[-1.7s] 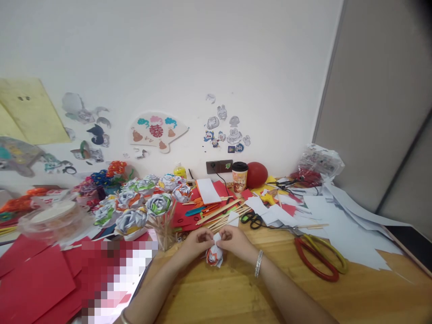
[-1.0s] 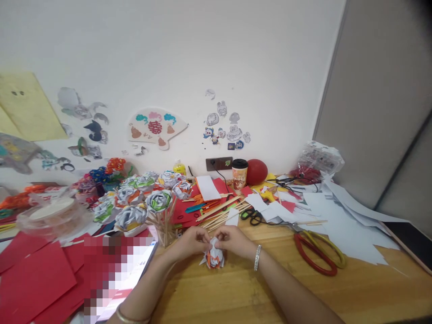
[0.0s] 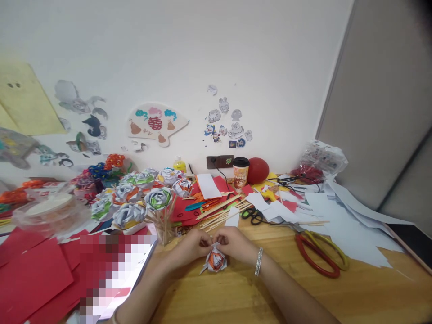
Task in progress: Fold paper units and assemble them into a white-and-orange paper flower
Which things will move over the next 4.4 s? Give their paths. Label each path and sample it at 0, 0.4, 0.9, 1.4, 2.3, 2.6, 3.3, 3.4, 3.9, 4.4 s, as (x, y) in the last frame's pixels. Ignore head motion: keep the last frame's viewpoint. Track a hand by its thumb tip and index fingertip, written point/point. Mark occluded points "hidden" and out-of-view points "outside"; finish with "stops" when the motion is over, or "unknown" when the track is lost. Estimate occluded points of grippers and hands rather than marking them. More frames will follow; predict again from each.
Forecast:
white-and-orange paper flower: (215, 259) (217, 232) (212, 233) (211, 234) (213, 249) (215, 246) (215, 244) (213, 247) (213, 246) (218, 249)
left hand: (217, 249)/(216, 257) (212, 224)/(220, 229) (212, 225)/(216, 228) (214, 226)/(218, 226) (211, 227)/(214, 221) (214, 228)/(218, 226) (215, 233)/(210, 233) (215, 232)/(210, 232) (215, 232)/(214, 231) (218, 243)/(216, 239)
right hand: (219, 247)/(213, 247) (223, 226)/(220, 218) (219, 234)/(209, 224) (213, 236)/(208, 221) (211, 235)/(208, 233) (215, 234)/(211, 233) (216, 235)/(211, 231) (215, 235)/(213, 232) (215, 236)/(214, 234) (219, 236)/(213, 234)

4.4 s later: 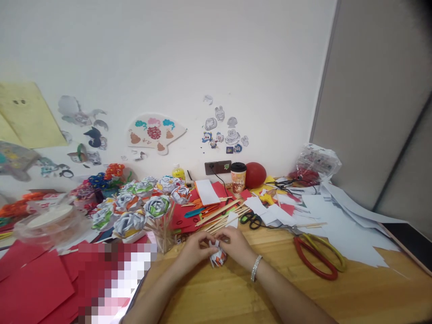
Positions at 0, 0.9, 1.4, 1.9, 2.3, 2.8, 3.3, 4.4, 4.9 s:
left hand: (217, 249)/(215, 245) (214, 238)/(211, 240) (216, 255)/(217, 244) (216, 249)/(217, 239) (216, 240)/(216, 240) (215, 241)/(213, 244) (216, 245)/(214, 247) (213, 232)/(219, 240) (215, 232)/(217, 243)

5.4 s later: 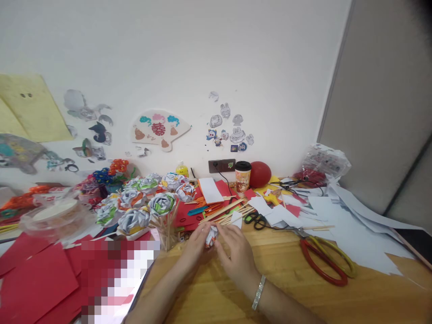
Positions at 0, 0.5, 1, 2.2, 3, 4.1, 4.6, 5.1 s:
white-and-orange paper flower: (211, 238) (207, 239) (210, 240) (220, 255) (222, 259) (218, 249) (216, 243) (217, 240)
left hand: (211, 226)/(216, 225) (214, 228)/(215, 228) (211, 225)/(214, 223) (223, 241)/(222, 240) (221, 248)/(218, 249) (219, 237)/(219, 240) (223, 234)/(222, 234) (217, 227)/(220, 233)
right hand: (217, 246)/(211, 226) (217, 246)/(208, 231) (224, 237)/(217, 222) (219, 242)/(223, 241) (219, 248)/(223, 244) (221, 236)/(219, 235) (222, 233)/(218, 233) (223, 232)/(217, 231)

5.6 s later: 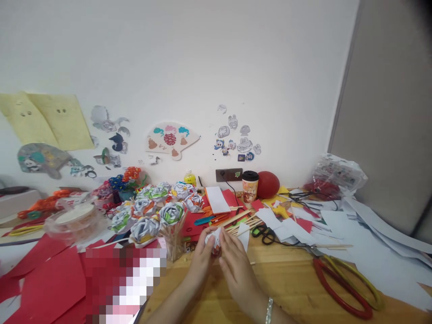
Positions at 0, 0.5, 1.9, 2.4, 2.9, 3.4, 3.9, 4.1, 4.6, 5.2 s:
white-and-orange paper flower: (215, 241) (210, 247) (226, 261) (228, 274) (227, 280) (225, 260) (222, 257) (216, 254) stops
left hand: (214, 235)/(216, 231) (219, 249)/(216, 235) (226, 248)/(230, 246) (230, 259)/(228, 263) (229, 264)/(227, 266) (230, 247)/(233, 253) (224, 240)/(225, 251) (220, 238)/(222, 244) (222, 243)/(223, 240) (219, 240)/(224, 247)
right hand: (222, 259)/(218, 235) (232, 249)/(223, 234) (229, 251)/(226, 250) (228, 261)/(228, 260) (229, 264)/(229, 266) (230, 249)/(226, 247) (228, 252)/(220, 246) (227, 259)/(217, 240) (230, 254)/(218, 240) (229, 256)/(218, 242)

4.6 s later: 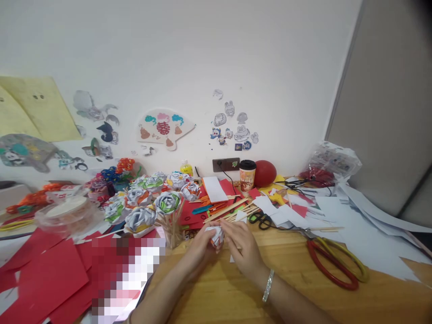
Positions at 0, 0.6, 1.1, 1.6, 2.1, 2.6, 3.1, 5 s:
white-and-orange paper flower: (216, 237) (216, 238) (221, 231) (213, 238) (213, 244) (213, 246) (213, 242) (213, 233)
left hand: (220, 229)/(221, 226) (217, 226)/(222, 233) (223, 239)/(224, 220) (226, 241)/(221, 230) (226, 248)/(224, 239) (228, 252)/(223, 244) (227, 248)/(222, 241) (220, 241)/(219, 222)
right hand: (228, 239)/(215, 226) (227, 241)/(216, 228) (227, 230)/(225, 217) (225, 236)/(217, 232) (222, 242)/(223, 229) (222, 246)/(220, 230) (222, 242)/(220, 231) unknown

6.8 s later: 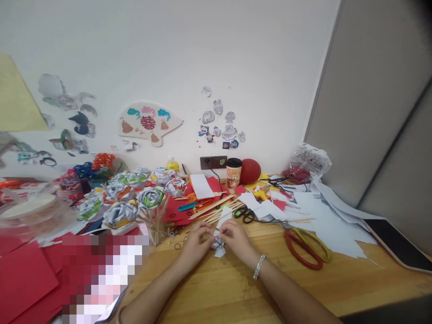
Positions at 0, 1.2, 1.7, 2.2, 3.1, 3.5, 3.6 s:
white-and-orange paper flower: (216, 239) (207, 243) (208, 240) (210, 241) (207, 242) stops
left hand: (214, 236)/(215, 239) (211, 236)/(213, 237) (213, 235)/(212, 234) (214, 232)/(215, 233) (217, 246)/(217, 233) (210, 245)/(214, 236) (210, 245)/(213, 239)
right hand: (219, 235)/(220, 237) (212, 238)/(214, 236) (213, 237)/(214, 231) (214, 240)/(213, 231) (219, 227)/(220, 225) (222, 226)/(223, 227) (221, 227)/(222, 228)

